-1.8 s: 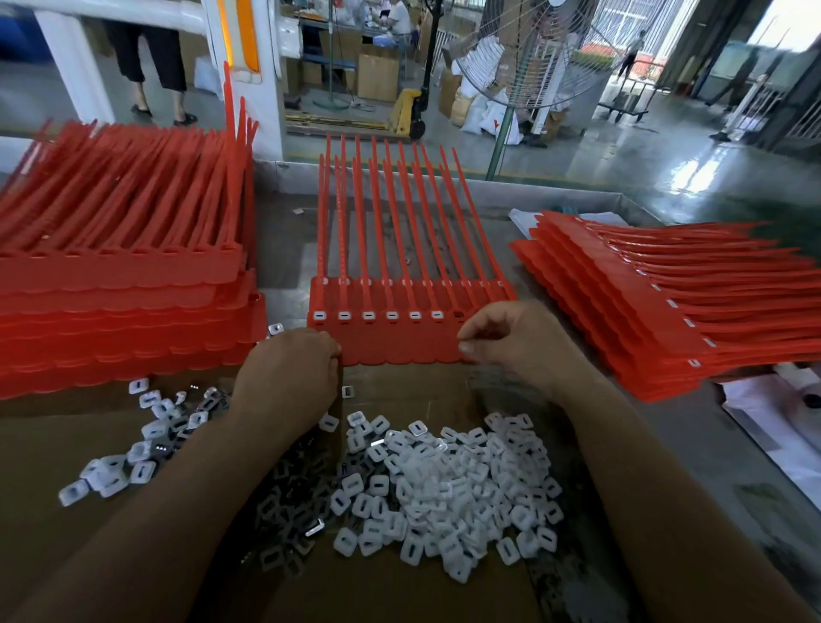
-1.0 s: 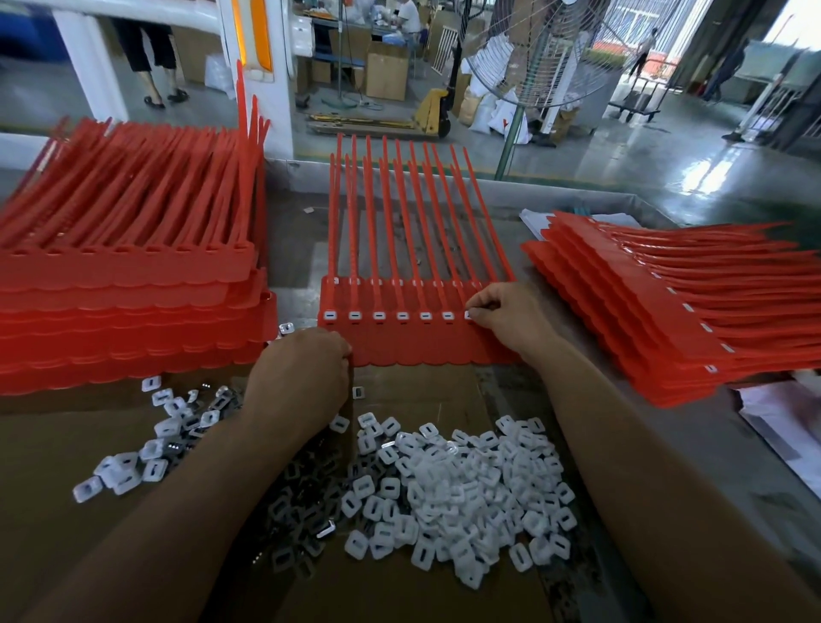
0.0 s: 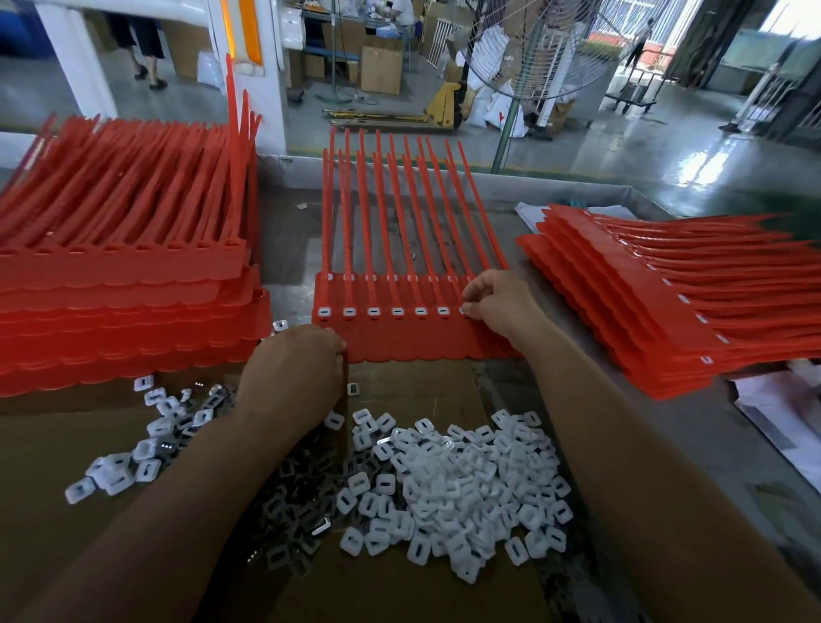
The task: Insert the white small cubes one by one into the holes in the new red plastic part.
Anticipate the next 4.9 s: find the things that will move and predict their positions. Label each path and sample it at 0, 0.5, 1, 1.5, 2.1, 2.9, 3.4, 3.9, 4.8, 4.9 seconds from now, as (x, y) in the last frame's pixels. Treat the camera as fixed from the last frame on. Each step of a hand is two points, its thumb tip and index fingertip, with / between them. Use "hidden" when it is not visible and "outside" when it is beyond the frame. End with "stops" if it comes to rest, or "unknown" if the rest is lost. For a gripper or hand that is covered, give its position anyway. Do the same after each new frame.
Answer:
small white plastic insert: hidden hidden (502, 420) (500, 378) (469, 407) stops
small white plastic insert: hidden hidden hidden hidden hidden (500, 381) (497, 375) (470, 400) stops
right hand: (461, 308)/(461, 301) (470, 339)/(469, 337) (495, 430)/(501, 417) (495, 374)/(487, 369) (475, 390)/(466, 386) (491, 373)/(493, 380) (490, 383)/(479, 369) (487, 420)/(482, 408) (505, 312)/(503, 313) (499, 300)/(495, 301)

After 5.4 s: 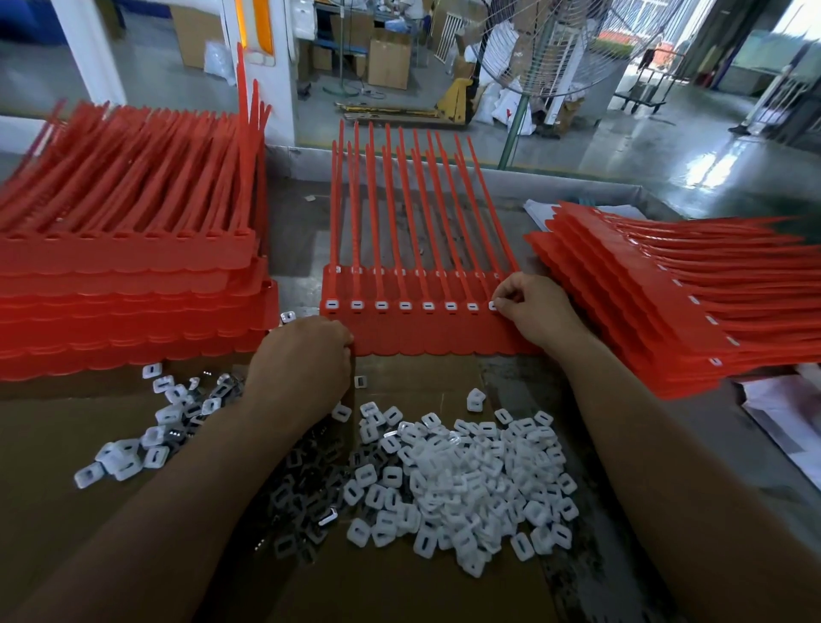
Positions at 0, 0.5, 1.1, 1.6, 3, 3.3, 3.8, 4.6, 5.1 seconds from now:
small white plastic insert: hidden hidden hidden hidden (522, 357) (537, 318) (513, 303) stops
right hand: (494, 299)/(490, 301) (487, 305)/(494, 296) (489, 303)/(488, 296) (500, 304)/(493, 295) (511, 344)/(514, 352) (530, 315)/(530, 308) (512, 298)/(506, 292) (510, 307)/(506, 286) (520, 299)/(509, 289)

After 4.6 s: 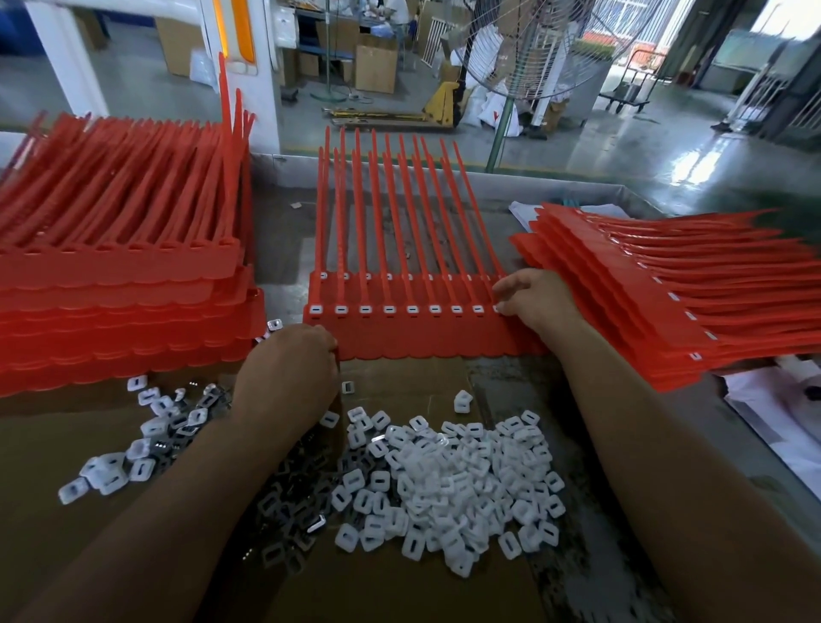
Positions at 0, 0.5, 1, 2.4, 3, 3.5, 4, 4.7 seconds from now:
right hand: (495, 310)/(490, 289) (504, 302)/(493, 292) (519, 402)/(517, 392) (521, 296)/(510, 293) (517, 307)/(507, 305) (511, 304)/(511, 289) (520, 303)/(506, 294) (521, 299)/(516, 291)

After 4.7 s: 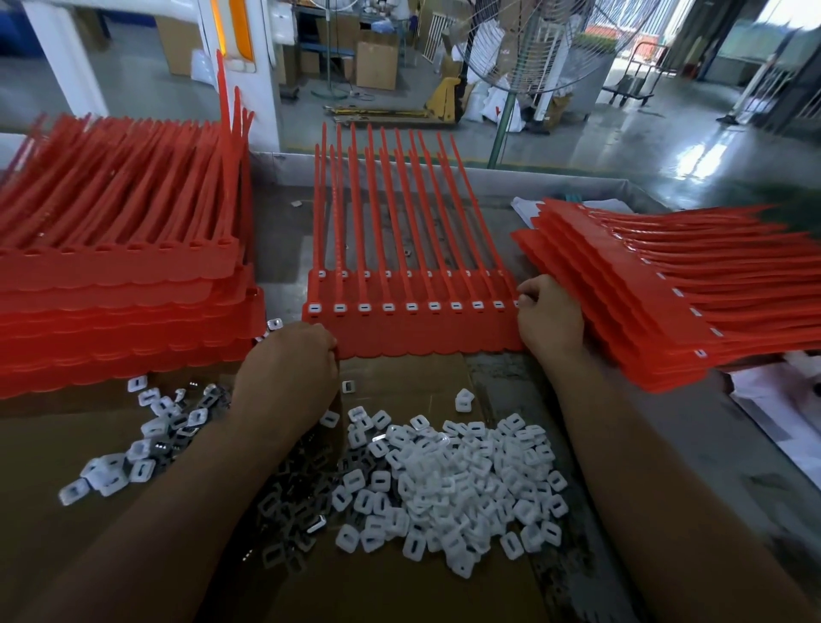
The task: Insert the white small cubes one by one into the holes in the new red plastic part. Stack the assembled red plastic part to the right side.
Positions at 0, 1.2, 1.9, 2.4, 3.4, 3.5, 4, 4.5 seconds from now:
red plastic seal strip: (407, 289) (420, 271) (411, 263) stops
red plastic seal strip: (126, 229) (126, 229) (126, 229) (126, 229) (126, 229) (101, 226) (172, 168) (300, 259)
small white plastic insert: (455, 306) (461, 281) (452, 279) stops
small white plastic insert: (477, 304) (486, 278) (473, 278) stops
small white plastic insert: (498, 304) (510, 274) (492, 278) stops
small white plastic insert: (518, 303) (535, 270) (522, 276) (513, 280) stops
left hand: (326, 332)/(333, 335) (318, 301)/(323, 277) (334, 314)/(340, 286) (343, 334)/(320, 361) (224, 241)/(237, 239) (204, 225)/(228, 228) (291, 229)/(297, 219) (408, 334)/(415, 326)
right hand: (524, 293)/(519, 285) (508, 305)/(513, 278) (490, 295)/(500, 265) (439, 316)/(432, 310) (452, 332)/(445, 334) (455, 333)/(448, 335) (449, 321)/(441, 319) (415, 296)/(400, 316)

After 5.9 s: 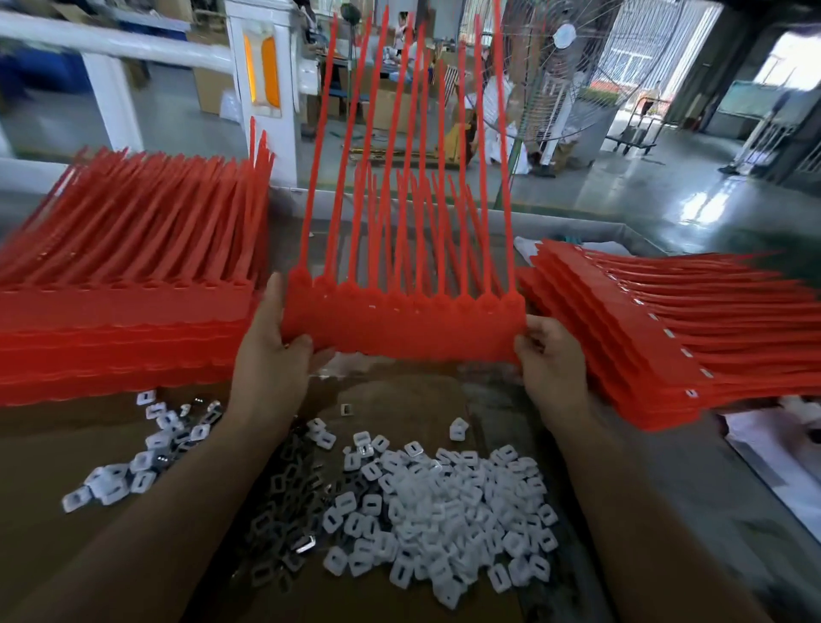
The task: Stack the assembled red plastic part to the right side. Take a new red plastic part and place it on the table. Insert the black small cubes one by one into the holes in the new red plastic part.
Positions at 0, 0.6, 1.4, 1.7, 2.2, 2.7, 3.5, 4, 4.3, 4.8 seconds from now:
red plastic seal strip: (405, 285) (410, 318) (409, 327) (411, 327) (411, 328) (412, 326) (419, 317) (405, 329) stops
left hand: (307, 332)/(284, 264) (307, 346)/(308, 319) (309, 360)/(337, 335) (311, 364)/(345, 341) (313, 364)/(347, 340) (315, 374)/(349, 339) (318, 379)/(348, 347) (311, 380)/(353, 351) stops
right hand: (517, 334)/(510, 319) (522, 346)/(524, 329) (478, 351)/(476, 318) (461, 363)/(453, 345) (440, 366)/(430, 354) (341, 402)/(339, 393) (341, 341)/(332, 344) (325, 331)/(321, 343) (322, 328)/(321, 341) (321, 324)/(319, 331)

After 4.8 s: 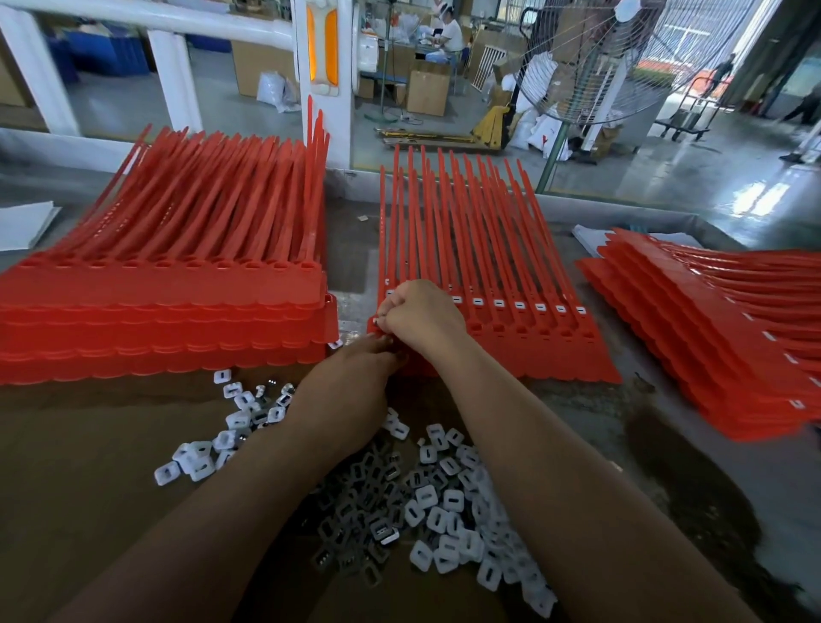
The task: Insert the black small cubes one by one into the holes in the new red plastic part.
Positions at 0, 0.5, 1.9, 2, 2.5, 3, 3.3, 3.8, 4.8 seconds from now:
small dark metal clip: hidden hidden hidden hidden hidden hidden (430, 380) (421, 336) (401, 324)
left hand: (384, 364)/(419, 339) (379, 362)/(415, 333) (363, 364)/(405, 330) (363, 364)/(405, 329) (363, 364)/(405, 330) (364, 365)/(404, 332) (362, 366)/(402, 333) (366, 366)/(405, 332) (372, 365)/(408, 335)
right hand: (385, 307)/(382, 314) (388, 318)/(380, 316) (423, 427)/(401, 412) (428, 421)/(401, 405) (417, 414)/(405, 404) (410, 387)/(414, 391) (426, 382)/(406, 371) (418, 332)/(409, 337) (400, 322)/(393, 315)

